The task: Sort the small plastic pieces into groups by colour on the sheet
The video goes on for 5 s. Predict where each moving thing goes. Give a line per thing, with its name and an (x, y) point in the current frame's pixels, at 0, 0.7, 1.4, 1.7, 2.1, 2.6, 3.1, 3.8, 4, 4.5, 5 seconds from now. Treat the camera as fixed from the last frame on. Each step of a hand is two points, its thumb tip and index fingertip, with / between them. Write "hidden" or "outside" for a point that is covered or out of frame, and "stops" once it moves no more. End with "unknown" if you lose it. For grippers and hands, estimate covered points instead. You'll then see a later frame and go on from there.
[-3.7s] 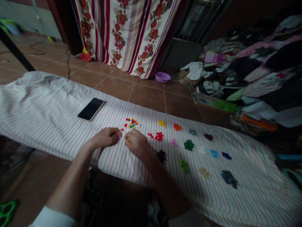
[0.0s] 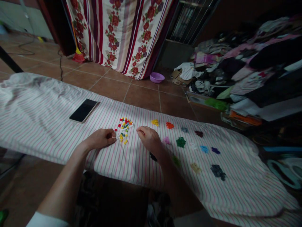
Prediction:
small pink plastic piece: (116, 137) (117, 133) (153, 128) (171, 135) (169, 139) hidden hidden hidden hidden hidden hidden
left hand: (115, 139)/(113, 140) (120, 133)/(115, 137) (117, 130)/(113, 135) (118, 130)/(113, 134) (119, 130)/(115, 133) (116, 129)/(112, 134) (113, 127)/(112, 131) (115, 130)/(120, 130) stops
right hand: (140, 132)/(137, 134) (119, 137)/(118, 136) (151, 128)/(148, 128) (174, 136)/(170, 136) (174, 140)/(168, 141) (173, 138)/(168, 137) (156, 130)/(153, 130) (129, 131)/(123, 129) (128, 131)/(124, 130) (127, 130)/(123, 129) (131, 130)/(128, 129)

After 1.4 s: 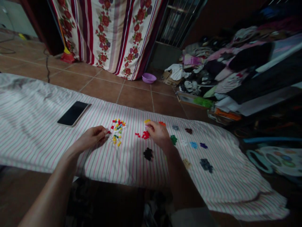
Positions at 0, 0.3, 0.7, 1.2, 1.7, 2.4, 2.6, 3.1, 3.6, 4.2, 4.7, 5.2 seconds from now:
small pink plastic piece: (146, 127) (163, 134) (162, 137) hidden hidden hidden hidden hidden hidden hidden hidden hidden
small white plastic piece: hidden hidden hidden hidden hidden hidden hidden (117, 131) (121, 129) (133, 128) (171, 126) (186, 141)
left hand: (110, 132)/(106, 137) (110, 132)/(106, 136) (112, 132)/(108, 136) (108, 131)/(105, 137) (105, 130)/(105, 134) (108, 132)/(113, 131) (107, 132)/(113, 132) (107, 132)/(113, 132) (107, 131)/(112, 131) (108, 131)/(111, 132) stops
right hand: (144, 128)/(141, 128) (166, 135)/(162, 135) (166, 138)/(160, 139) (165, 136)/(160, 136) (149, 130)/(146, 130) (123, 132)/(116, 131) (122, 132)/(117, 132) (120, 131)/(116, 131) (125, 131)/(121, 130) (136, 131)/(132, 129) (173, 128)/(169, 126) (189, 144)/(184, 141)

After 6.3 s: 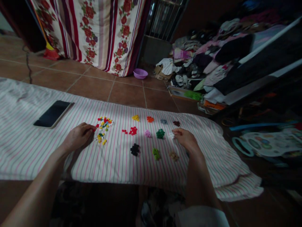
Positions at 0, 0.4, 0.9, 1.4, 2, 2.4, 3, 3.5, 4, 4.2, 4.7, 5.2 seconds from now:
small dark green plastic piece: hidden hidden hidden (101, 133) (100, 133) (102, 131) (107, 131) (147, 120) (159, 128) (159, 129) (158, 130) hidden
left hand: (92, 130)/(95, 130) (92, 130)/(95, 132) (92, 132)/(99, 133) (91, 136)/(99, 138) (90, 135)/(99, 136) (87, 132)/(96, 127) (90, 133)/(97, 131) stops
right hand: (177, 134)/(173, 132) (160, 124)/(157, 123) (118, 133)/(112, 134) (106, 133)/(100, 134) (104, 132)/(101, 133) (106, 132)/(102, 132) (110, 132)/(106, 131) (149, 122)/(146, 120) (162, 128)/(159, 127) (162, 129)/(159, 128) (162, 130)/(157, 130) (161, 128)/(156, 127)

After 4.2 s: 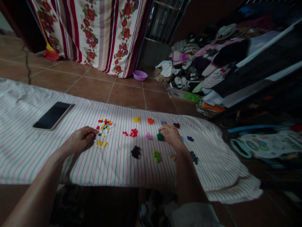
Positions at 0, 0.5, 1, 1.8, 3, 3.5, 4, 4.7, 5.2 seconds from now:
small yellow plastic piece: hidden hidden hidden hidden (100, 143) (132, 118) (142, 120) hidden hidden
right hand: (163, 131)/(159, 130) (162, 132)/(157, 132) (162, 130)/(156, 129) (114, 134)/(110, 135) (103, 142)/(99, 144) (132, 119)/(130, 117) (142, 122)/(141, 119) (142, 121)/(140, 117) (131, 122)/(127, 119)

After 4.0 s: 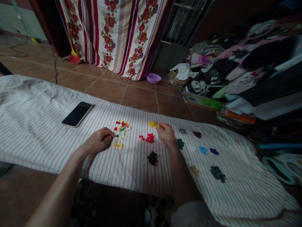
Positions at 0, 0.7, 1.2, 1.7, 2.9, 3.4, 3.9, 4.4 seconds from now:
heap of mixed-colour plastic pieces: (120, 132) (120, 132) (120, 132) (123, 130) (120, 136) (121, 136) (121, 137) (120, 140)
left hand: (110, 137)/(115, 138) (110, 137)/(115, 138) (110, 133)/(115, 133) (121, 126)/(126, 120) (118, 136)/(123, 136) (117, 131)/(123, 126) (117, 133)/(125, 126) (120, 133)/(124, 133)
right hand: (158, 127)/(156, 124) (158, 127)/(156, 122) (147, 127)/(144, 123) (134, 133)/(127, 125) (134, 132)/(128, 125) (128, 131)/(123, 125) (126, 135)/(122, 131) (127, 132)/(123, 132)

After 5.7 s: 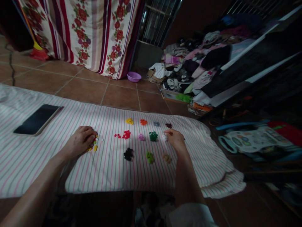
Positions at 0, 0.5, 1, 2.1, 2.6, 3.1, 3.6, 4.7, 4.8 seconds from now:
small white plastic piece: (103, 139) (103, 139) (103, 139) (102, 139) (102, 138) (128, 126) (167, 131) (165, 132) hidden
left hand: (95, 135)/(97, 137) (96, 135)/(97, 136) (96, 135)/(97, 137) (89, 138)/(96, 136) (92, 137)/(98, 134) (97, 140)/(102, 135) stops
right hand: (168, 134)/(164, 133) (168, 136)/(163, 134) (170, 135)/(164, 132) (103, 140)/(102, 139) (105, 138)/(102, 138) (130, 127)/(127, 126) (170, 133)/(167, 131) (168, 133)/(164, 131) (166, 131)/(162, 129)

